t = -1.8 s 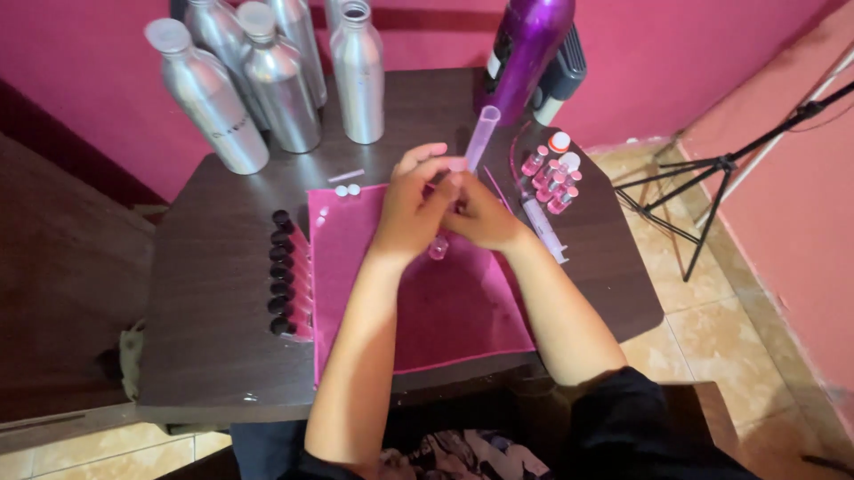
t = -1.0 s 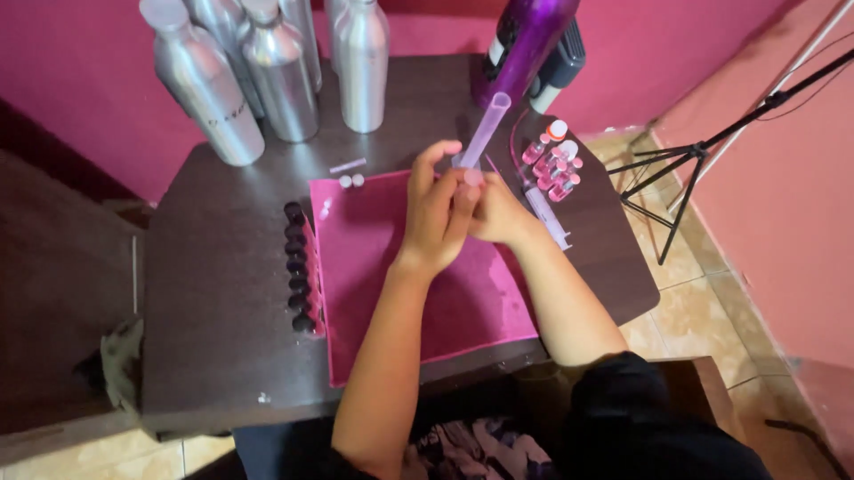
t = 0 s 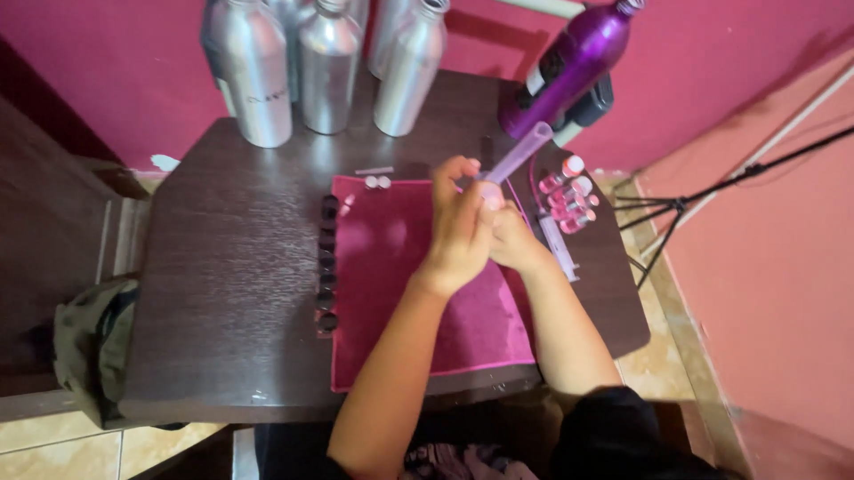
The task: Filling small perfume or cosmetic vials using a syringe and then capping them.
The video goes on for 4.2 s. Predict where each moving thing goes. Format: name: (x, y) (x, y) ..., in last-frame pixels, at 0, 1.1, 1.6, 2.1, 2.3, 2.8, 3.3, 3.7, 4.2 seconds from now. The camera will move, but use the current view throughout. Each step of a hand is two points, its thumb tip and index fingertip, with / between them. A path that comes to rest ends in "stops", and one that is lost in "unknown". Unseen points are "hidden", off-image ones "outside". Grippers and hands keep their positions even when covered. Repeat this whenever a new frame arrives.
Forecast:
clear syringe with short needle: (488, 200) (491, 199) (490, 201) (491, 202) (491, 202) (488, 201) (490, 202) (510, 198) (572, 217)
left hand: (488, 199)/(491, 204) (496, 198)/(496, 212) (496, 199)/(498, 206) (498, 200)/(501, 206) (499, 199)/(499, 208) (494, 198)/(497, 202) (495, 196)/(504, 194) (530, 212)/(530, 189) (532, 247)/(530, 216)
right hand: (463, 227)/(468, 229) (457, 227)/(463, 228) (460, 228)/(469, 229) (458, 225)/(471, 227) (459, 223)/(472, 227) (452, 226)/(465, 228) (458, 231)/(476, 232) (507, 240)/(494, 204) (566, 209)/(521, 180)

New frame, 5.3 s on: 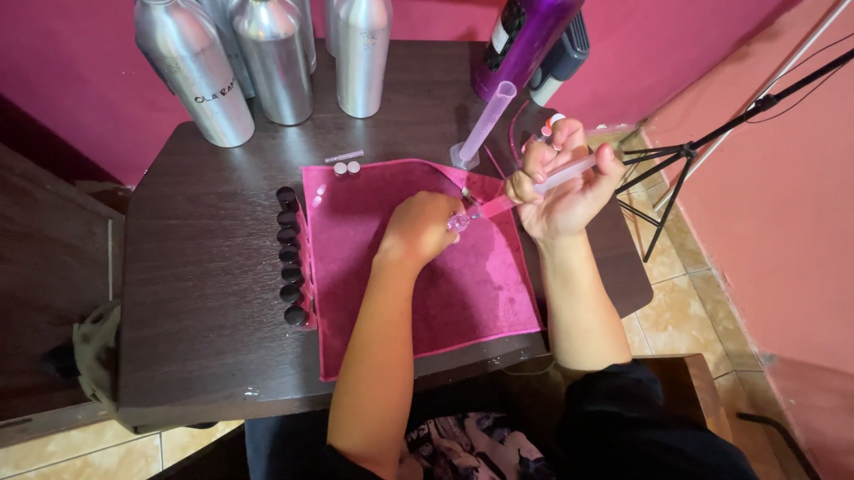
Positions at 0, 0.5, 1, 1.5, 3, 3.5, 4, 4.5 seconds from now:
clear syringe with short needle: (534, 187) (554, 165) (565, 170) (530, 155) (566, 160) (559, 151) (584, 154) (578, 161)
small glass perfume vial: (458, 221) (466, 198) (474, 195) (460, 196) (473, 195) (478, 194) (481, 202) (477, 206)
left hand: (453, 233)/(458, 221) (468, 207)/(473, 187) (466, 208)/(470, 187) (463, 205)/(467, 185) (468, 205)/(471, 186) (490, 209)/(488, 187) (487, 217)/(486, 193) (479, 219)/(481, 196)
right hand: (615, 148)/(557, 136) (653, 151)/(559, 171) (658, 157)/(598, 135) (622, 138)/(545, 152) (639, 142)/(585, 138) (581, 123)/(524, 142) (616, 126)/(566, 133) (633, 133)/(571, 132)

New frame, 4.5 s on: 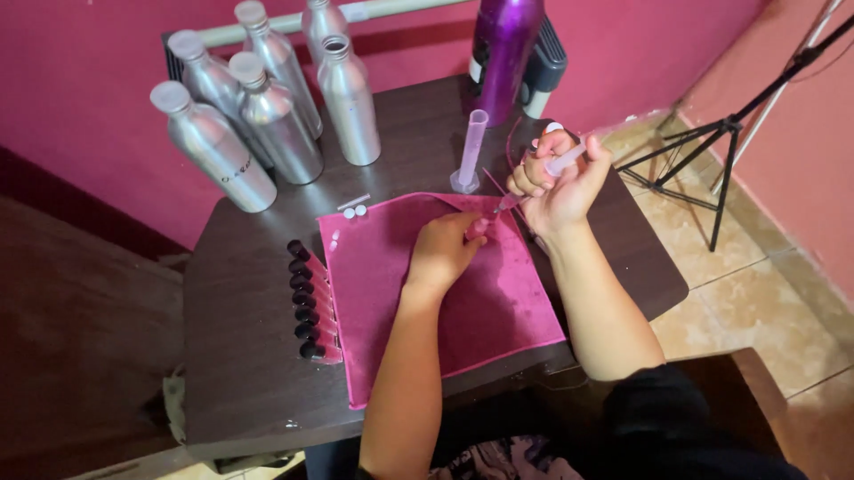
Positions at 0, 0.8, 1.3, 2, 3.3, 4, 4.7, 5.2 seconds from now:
clear syringe with short needle: (544, 175) (540, 177) (540, 178) (542, 179) (510, 274) stops
white roller stopper: (360, 209) (360, 209) (360, 209) (360, 209) (360, 209) (360, 209) (476, 221) hidden
left hand: (481, 240)/(480, 218) (475, 240)/(472, 228) (473, 240)/(473, 227) (471, 240)/(470, 230) (467, 242)/(463, 226) (470, 233)/(463, 234) (462, 238)/(457, 236) (482, 243)/(478, 240)
right hand: (598, 138)/(540, 148) (590, 148)/(526, 154) (585, 149)/(528, 150) (574, 153)/(551, 141) (406, 270)/(393, 259) (338, 217)/(323, 215) (454, 233)/(460, 228) (479, 194)/(469, 152)

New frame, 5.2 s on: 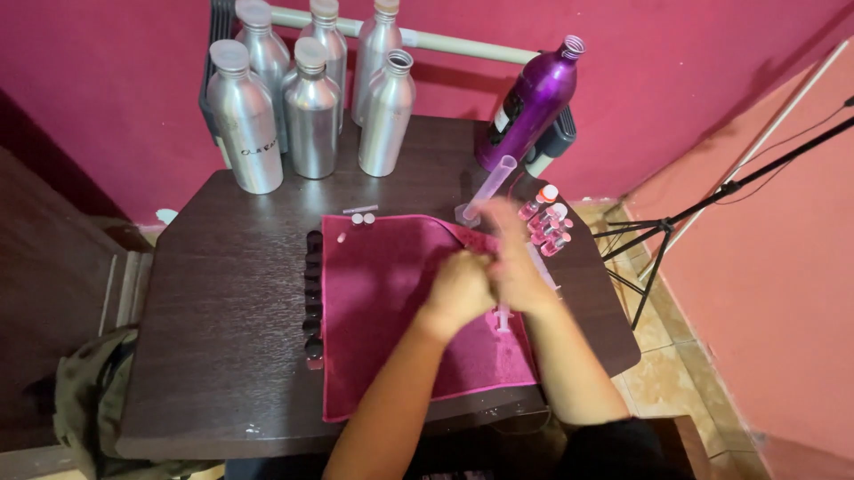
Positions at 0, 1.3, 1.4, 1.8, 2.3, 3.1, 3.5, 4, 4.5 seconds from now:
small glass perfume vial: hidden (488, 270) (486, 272) (487, 288) (503, 298) (569, 276) (583, 242) (574, 242) (574, 242)
small silver vial cap: hidden (539, 242) (533, 266) (499, 286) (515, 294) (583, 273) (582, 255) (581, 235) (581, 235)
left hand: (485, 273)/(481, 270) (497, 291)/(489, 284) (494, 293)/(487, 285) (492, 309)/(493, 279) (502, 320)/(510, 281) (524, 312)/(557, 266) (526, 299)/(549, 275) unknown
right hand: (518, 225)/(509, 186) (533, 248)/(538, 222) (523, 271)/(530, 248) (498, 270)/(504, 293) (509, 298)/(507, 285) (578, 271)/(577, 276) (580, 247)/(581, 231) (552, 202)/(550, 193) (557, 209)/(557, 206)

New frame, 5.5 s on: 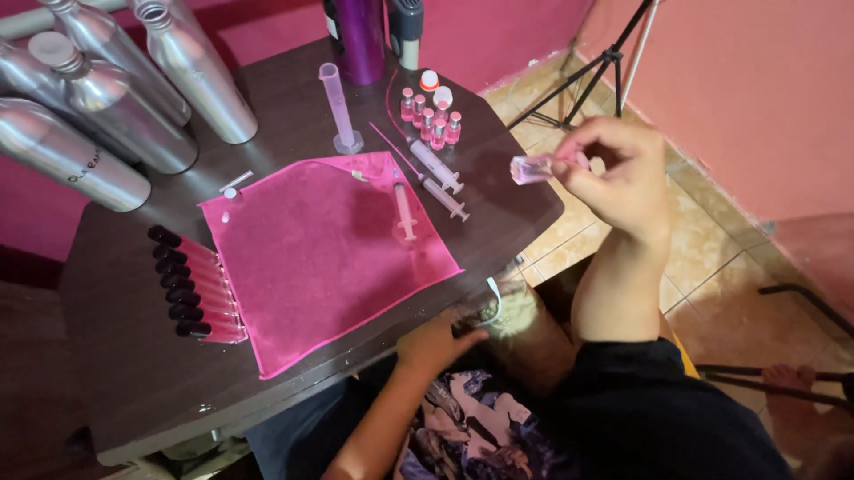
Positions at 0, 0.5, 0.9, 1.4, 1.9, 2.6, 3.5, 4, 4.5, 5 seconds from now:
empty clear glass vial: (536, 168) (522, 172) (390, 207) (321, 232) (322, 233) (322, 233) hidden hidden hidden hidden
syringe with straight pink tube: (443, 197) (443, 197) (443, 197) (443, 197) (443, 197) (443, 197) (443, 197) (454, 202) (482, 108) (357, 191)
left hand: (494, 327)/(460, 309) (509, 340)/(486, 287) (428, 389)/(420, 386) (343, 291)/(325, 284) (436, 388)/(425, 396) (400, 341)/(371, 351) (354, 226)/(334, 233) (346, 229)/(334, 235) (338, 244)/(332, 218) (327, 216)/(333, 222)
right hand: (552, 166)/(557, 158) (545, 158)/(540, 163) (403, 193)/(399, 202) (322, 243)/(324, 236) (337, 153)/(358, 146) (395, 156)/(379, 151) (431, 199)/(462, 187) (462, 225)/(473, 217) (500, 68)/(507, 62) (382, 163)/(324, 151)

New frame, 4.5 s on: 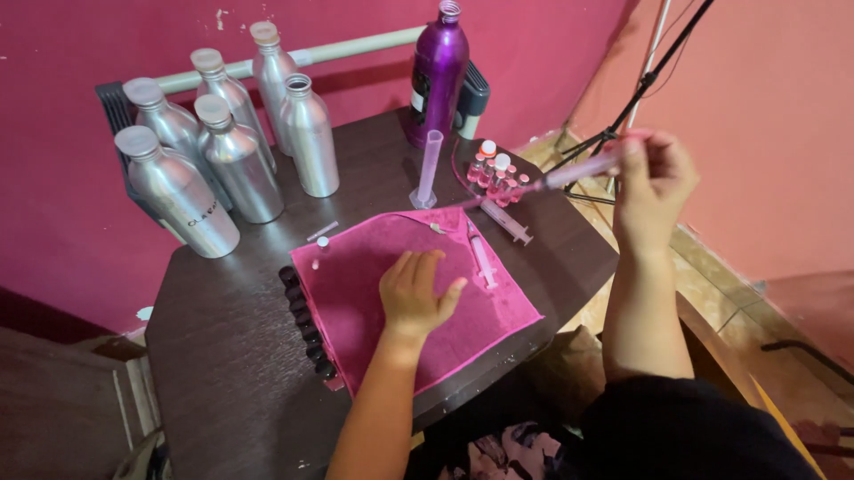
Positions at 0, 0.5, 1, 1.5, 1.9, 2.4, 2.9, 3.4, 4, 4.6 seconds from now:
syringe with straight pink tube: (584, 168) (489, 233) (509, 204) (505, 213) (507, 214) (504, 217) (506, 218) (498, 224) (496, 230) (494, 232)
left hand: (460, 284)/(442, 262) (444, 259)/(441, 266) (447, 261)/(431, 279) (446, 257)/(424, 278) (448, 258)/(426, 278) (449, 258)/(426, 279) (448, 256)/(427, 279) (452, 259)/(446, 265) (444, 264)/(439, 277) (443, 259)/(443, 260)
right hand: (625, 135)/(625, 131) (538, 207)/(490, 196) (552, 181)/(528, 167) (548, 191)/(529, 181) (550, 192)/(530, 182) (550, 194)/(530, 183) (550, 193)/(532, 185) (538, 204)/(523, 204) (531, 208)/(524, 212) (520, 218)/(507, 214)

